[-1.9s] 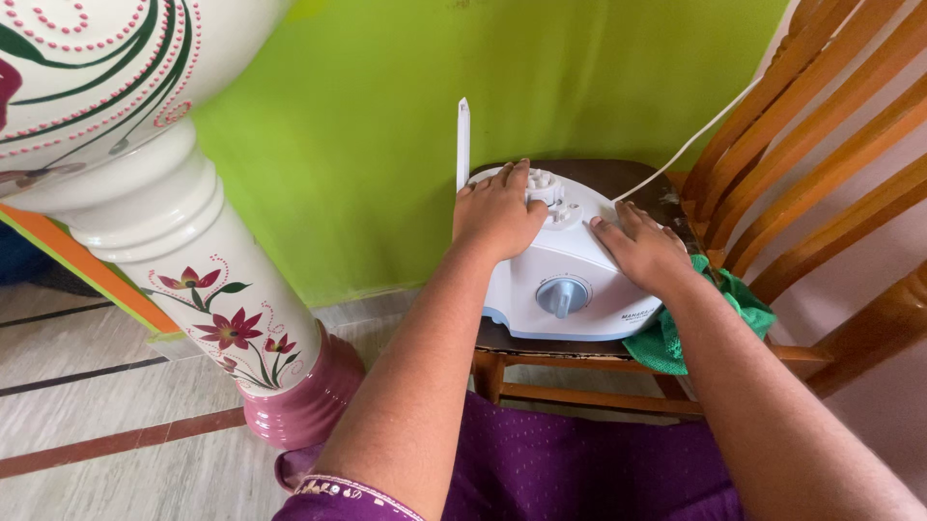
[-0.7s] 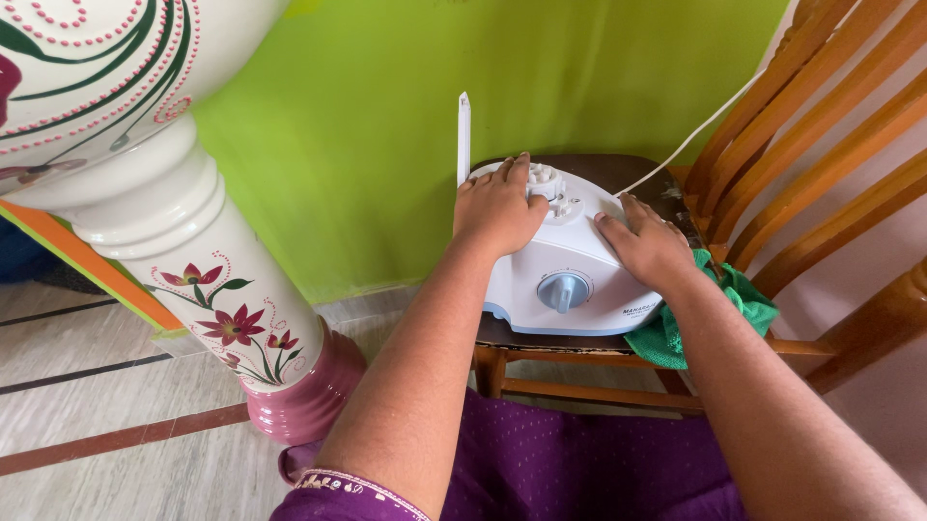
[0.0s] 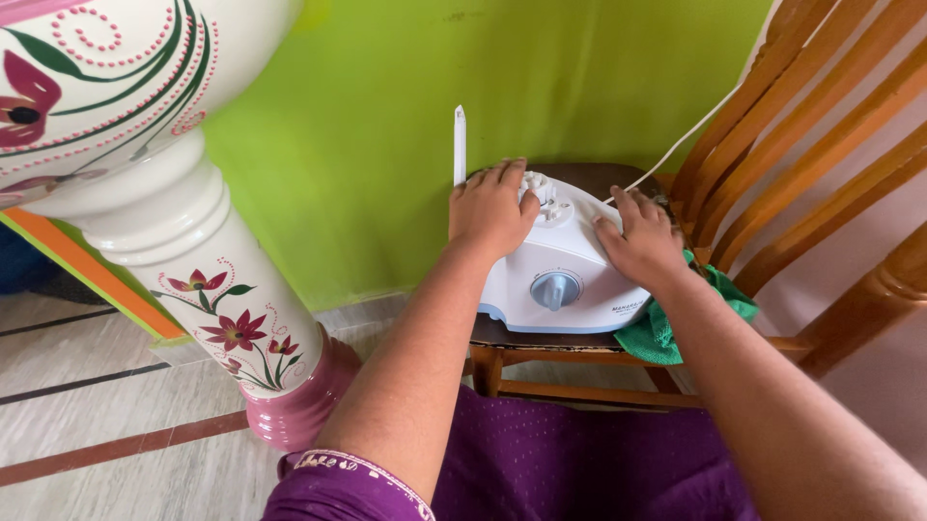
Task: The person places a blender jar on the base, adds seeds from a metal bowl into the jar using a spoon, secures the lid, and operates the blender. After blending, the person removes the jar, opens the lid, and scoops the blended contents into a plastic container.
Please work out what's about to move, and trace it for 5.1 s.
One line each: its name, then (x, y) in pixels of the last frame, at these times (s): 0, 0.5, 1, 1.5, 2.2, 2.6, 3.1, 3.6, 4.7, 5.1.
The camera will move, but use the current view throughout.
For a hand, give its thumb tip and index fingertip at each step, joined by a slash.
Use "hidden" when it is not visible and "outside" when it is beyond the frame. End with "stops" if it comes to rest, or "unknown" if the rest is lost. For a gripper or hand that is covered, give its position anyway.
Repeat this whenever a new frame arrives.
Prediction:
left hand: (531, 192)/(520, 155) (577, 236)/(563, 157) (904, 380)/(918, 292) outside outside outside outside/(801, 494) outside/(805, 507) outside/(916, 476) outside
right hand: (600, 223)/(614, 189) (642, 246)/(683, 196) (914, 385)/outside outside outside outside outside outside outside outside

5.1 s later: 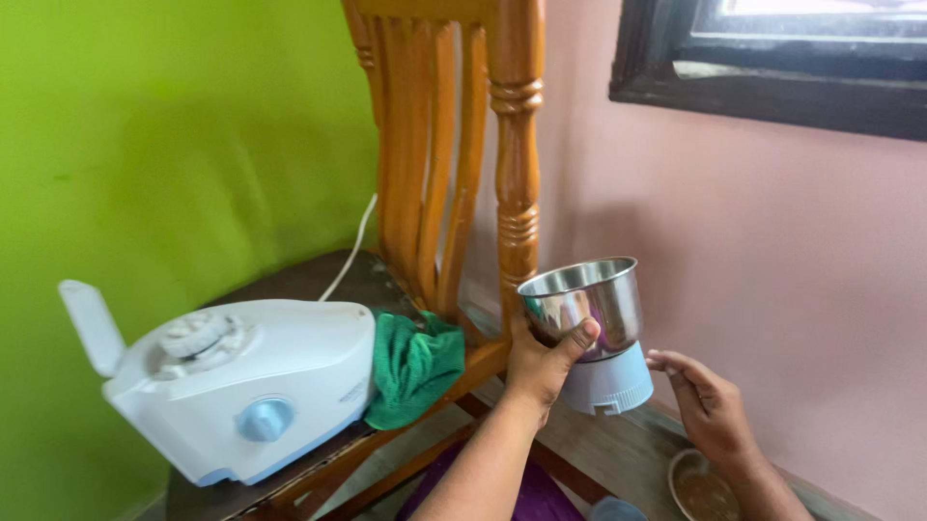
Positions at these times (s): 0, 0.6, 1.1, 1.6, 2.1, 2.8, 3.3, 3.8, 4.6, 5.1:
steel blender jar with blue bottom: (589, 333) (249, 253) (151, 290) (158, 308) (157, 305) (146, 308) (144, 316) (158, 312) (137, 322) (115, 302)
left hand: (596, 327)/(542, 292) (228, 289)/(167, 207) (147, 308)/(78, 258) (145, 320)/(96, 281) (108, 322)/(126, 306) (149, 330)/(116, 306) (198, 349)/(119, 314) (198, 378)/(121, 306) (194, 355)/(96, 319) (216, 350)/(126, 292)
right hand: (673, 370)/(662, 347) (322, 240)/(317, 197) (199, 269)/(204, 238) (196, 290)/(205, 244) (114, 305)/(141, 275) (159, 285)/(149, 273) (116, 315)/(116, 284) (195, 295)/(198, 275) (164, 299)/(160, 246) (236, 352)/(205, 270)

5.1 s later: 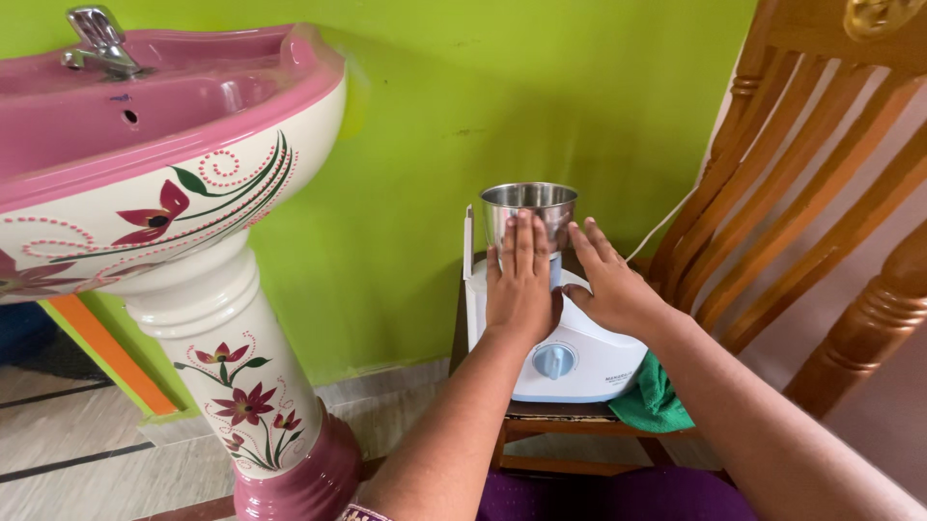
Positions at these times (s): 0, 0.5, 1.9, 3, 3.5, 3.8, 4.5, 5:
left hand: (554, 285)/(533, 219) (697, 327)/(730, 270) outside outside outside outside outside outside
right hand: (570, 294)/(577, 225) (735, 367)/(741, 281) outside outside outside outside outside outside

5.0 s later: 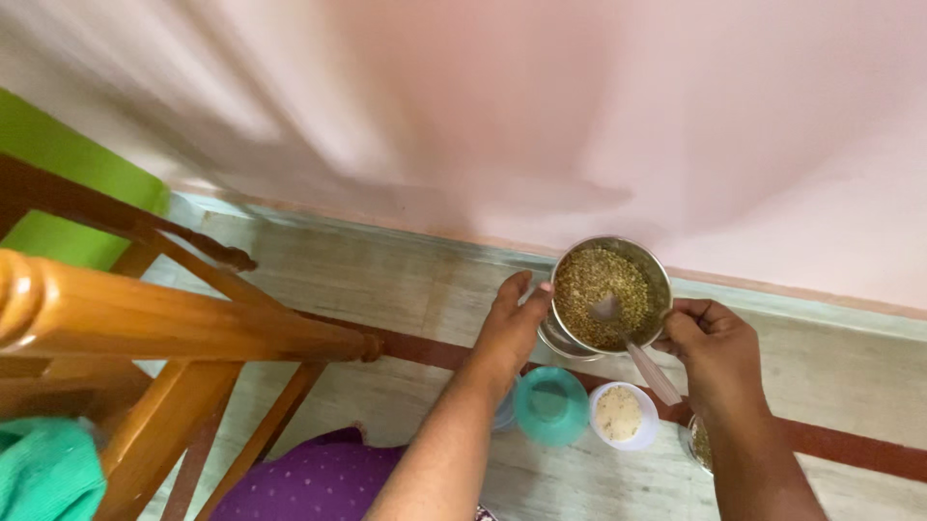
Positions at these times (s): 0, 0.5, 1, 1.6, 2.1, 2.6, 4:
deep steel bowl of seeds: (611, 295) (532, 231) (415, 261) outside outside hidden hidden
steel spoon: (634, 350) (582, 306) (489, 368) outside hidden hidden hidden
left hand: (544, 289)/(524, 276) (433, 249)/(458, 238) (229, 345)/(320, 290) outside unknown
right hand: (672, 315)/(667, 310) (612, 236)/(608, 234) (525, 251)/(517, 236) outside unknown

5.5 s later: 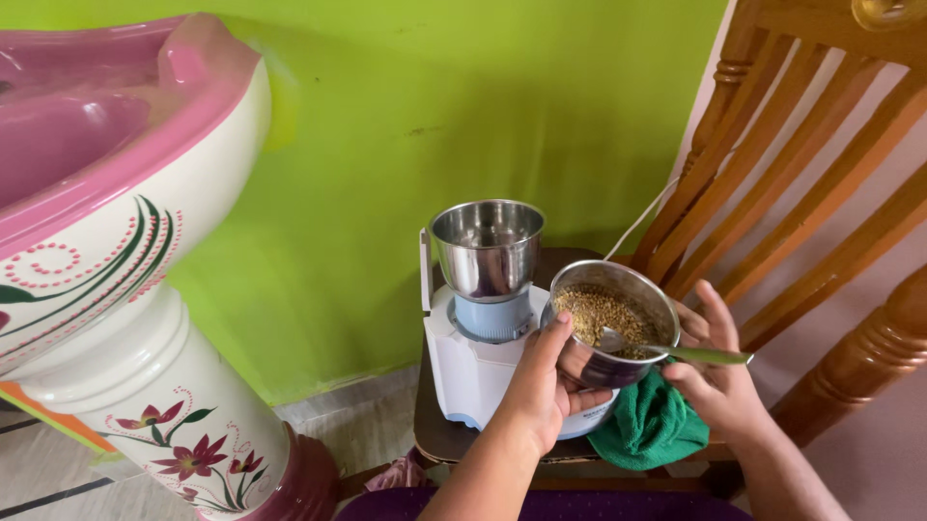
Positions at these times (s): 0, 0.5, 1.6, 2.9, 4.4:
white and blue blender base: (485, 369) (485, 369) (527, 365) (499, 329) (499, 329)
steel blender jar with blue bottom: (488, 266) (488, 266) (488, 266) (488, 266) (468, 237)
deep steel bowl of seeds: (610, 321) (652, 277) (616, 271) (638, 294) (641, 400)
steel spoon: (674, 350) (697, 311) (642, 308) (685, 318) hidden
left hand: (558, 317)/(573, 327) (417, 304)/(387, 284) (416, 335)/(446, 330) (402, 294)/(384, 278) (488, 248)/(402, 215)
right hand: (677, 371)/(701, 292) (651, 316)/(674, 311) (612, 296)/(625, 302) (648, 331)/(666, 322) (509, 254)/(541, 201)

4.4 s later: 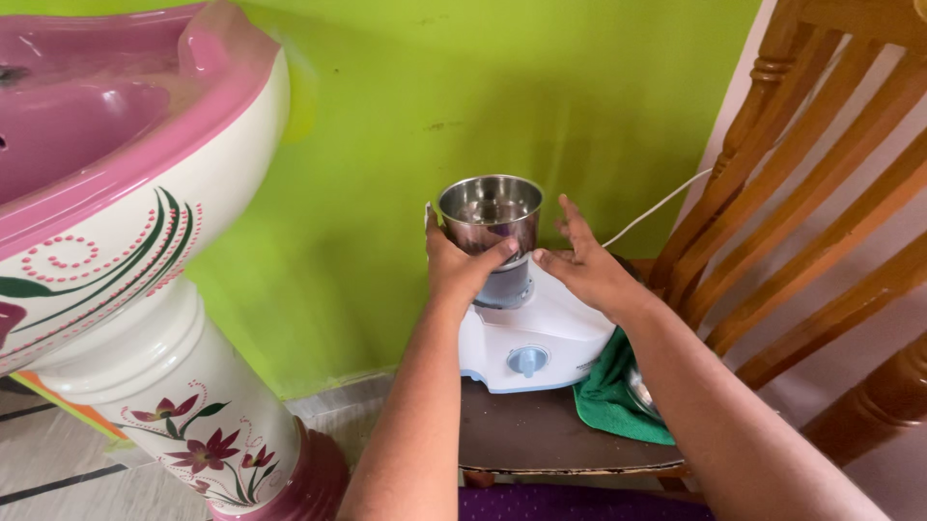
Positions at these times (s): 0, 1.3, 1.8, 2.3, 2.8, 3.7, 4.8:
steel blender jar with blue bottom: (494, 234) (586, 411) stops
deep steel bowl of seeds: (643, 391) (643, 391) (643, 391) (689, 392) (738, 386) (564, 326) (550, 314)
steel spoon: hidden (744, 422) (744, 422) (735, 418) (765, 415) (612, 345) (628, 337)
left hand: (513, 246)/(428, 211) (604, 448)/(547, 368) (580, 417)/(538, 360) (714, 417)/(644, 390) (725, 399)/(668, 385) (526, 321)/(521, 314) (520, 324)/(503, 310)
right hand: (535, 253)/(569, 201) (624, 442)/(621, 401) (782, 407)/(789, 400) (741, 400)/(726, 425) (775, 391)/(768, 387) (662, 368)/(660, 324) (649, 318)/(622, 327)

